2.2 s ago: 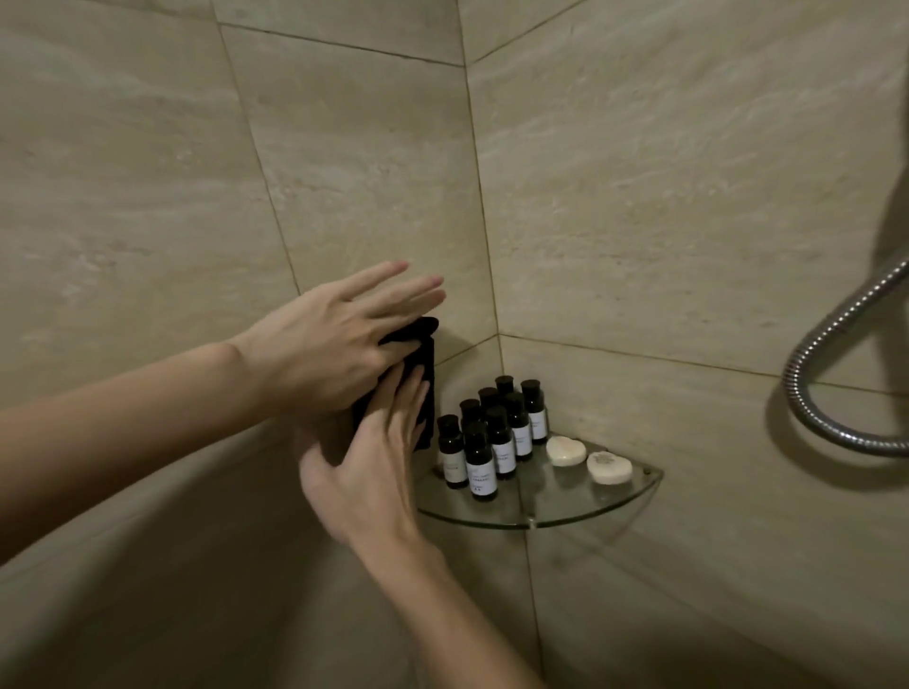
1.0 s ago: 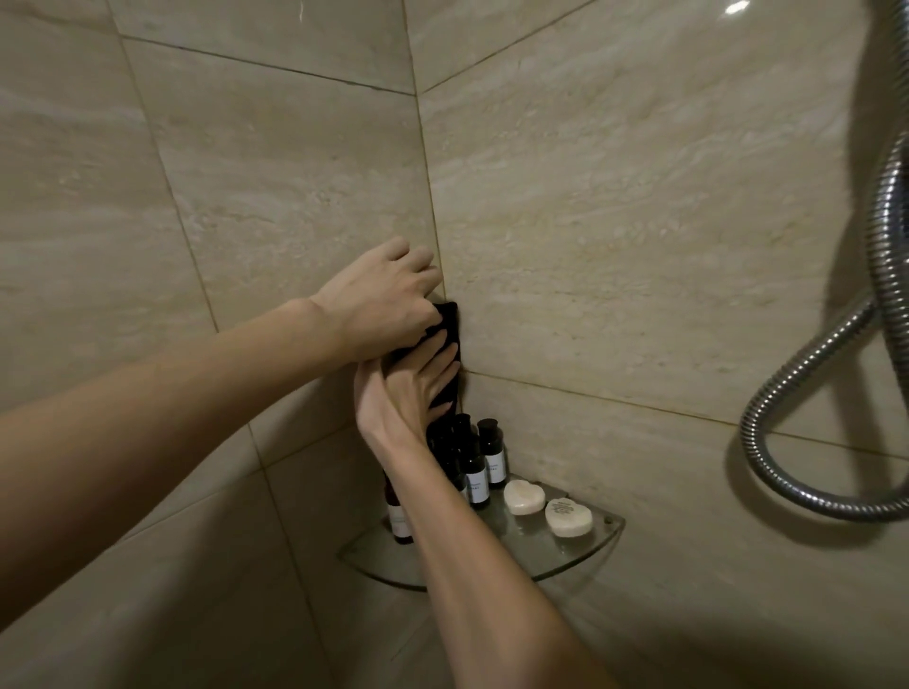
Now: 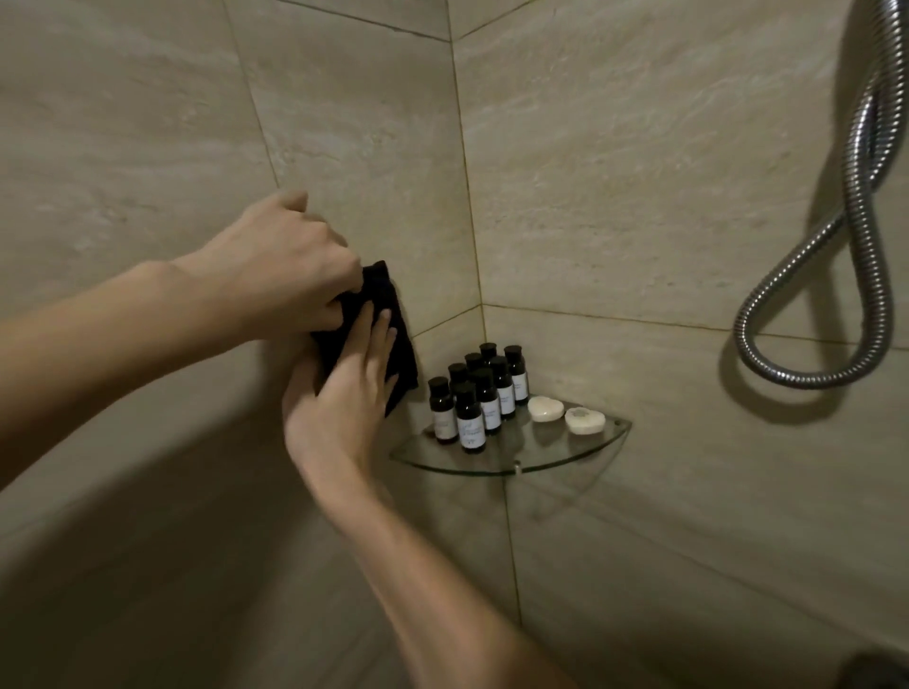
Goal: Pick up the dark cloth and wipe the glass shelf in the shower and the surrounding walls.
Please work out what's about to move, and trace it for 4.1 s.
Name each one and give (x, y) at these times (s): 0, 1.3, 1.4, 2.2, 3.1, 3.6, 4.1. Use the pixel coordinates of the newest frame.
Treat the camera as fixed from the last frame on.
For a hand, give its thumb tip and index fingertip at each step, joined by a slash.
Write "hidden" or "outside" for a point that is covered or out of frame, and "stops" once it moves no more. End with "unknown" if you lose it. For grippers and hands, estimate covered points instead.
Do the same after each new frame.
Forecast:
dark navy cloth: (366, 330) (641, 401) (575, 406) (595, 445) (491, 469) (399, 482) (416, 486)
left hand: (348, 305)/(331, 300) (473, 469)/(489, 480) (464, 474)/(479, 484) (445, 503)/(458, 511) (427, 529)/(442, 539) (369, 520)/(385, 523) (379, 510)/(391, 516)
right hand: (304, 353)/(370, 302) (617, 418)/(626, 412) (581, 436)/(591, 406) (577, 431)/(571, 402) (503, 480)/(483, 452) (418, 514)/(412, 474) (425, 500)/(412, 474)

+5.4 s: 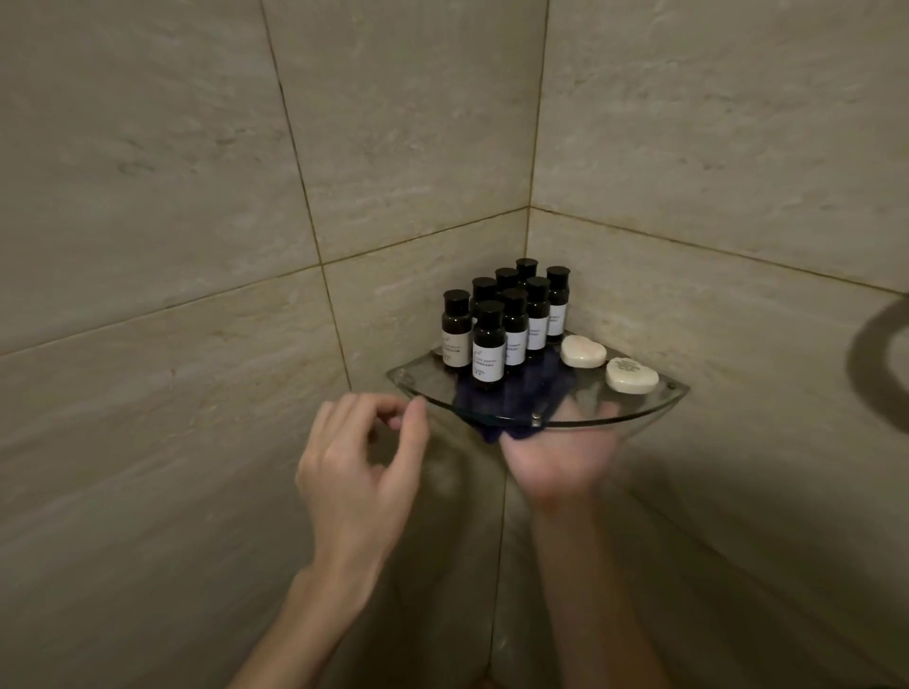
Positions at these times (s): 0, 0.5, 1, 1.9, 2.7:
dark navy cloth: hidden hidden (614, 454) outside outside
left hand: (414, 404)/(412, 423) (407, 410)/(409, 443) (473, 424)/(476, 473) outside outside/(899, 246)

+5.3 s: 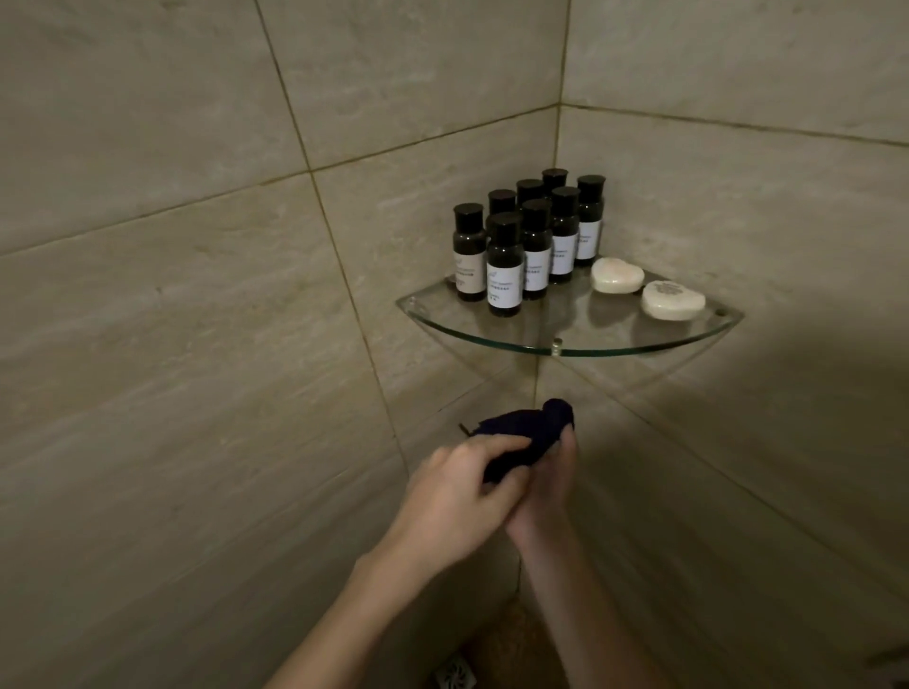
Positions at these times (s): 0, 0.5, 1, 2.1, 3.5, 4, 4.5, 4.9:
dark navy cloth: (523, 435) (504, 356) (330, 366) outside hidden hidden hidden hidden
left hand: (528, 461)/(537, 424) (401, 441)/(419, 442) (214, 408)/(237, 424) outside unknown

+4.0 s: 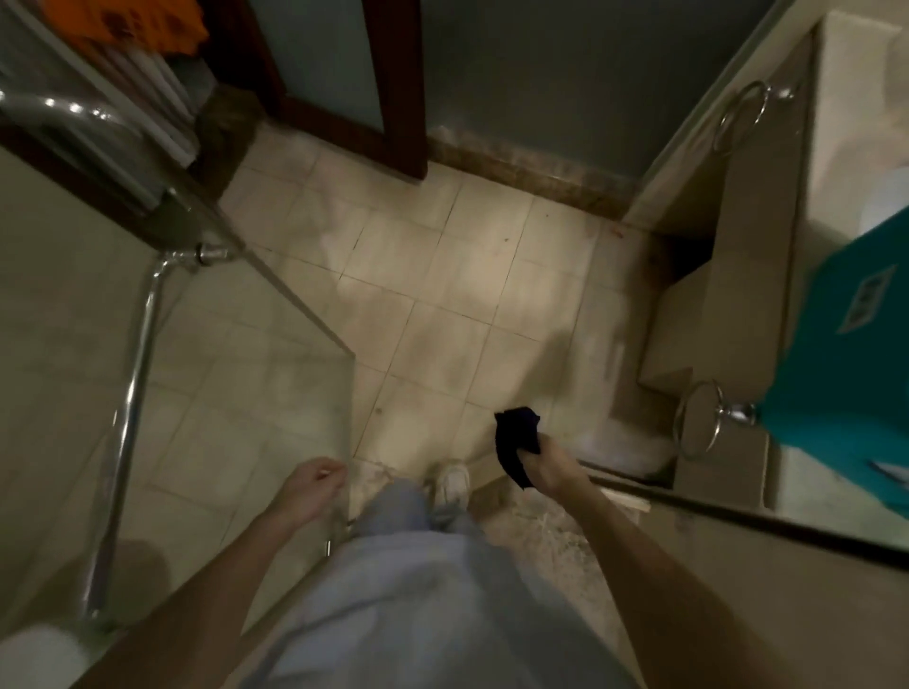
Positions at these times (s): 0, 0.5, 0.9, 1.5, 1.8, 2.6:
dark navy cloth: (516, 443) (589, 294) (721, 142) (847, 80) (869, 84) (874, 123)
left hand: (345, 477)/(345, 478) (403, 301)/(401, 310) (596, 106)/(596, 118) (898, 61)/(890, 75) outside/(896, 99) (900, 98)/(895, 103)
right hand: (496, 456)/(504, 443) (592, 295)/(581, 299) (727, 145)/(720, 141) (857, 79)/(855, 65) (882, 77)/(892, 72) (875, 149)/(881, 155)

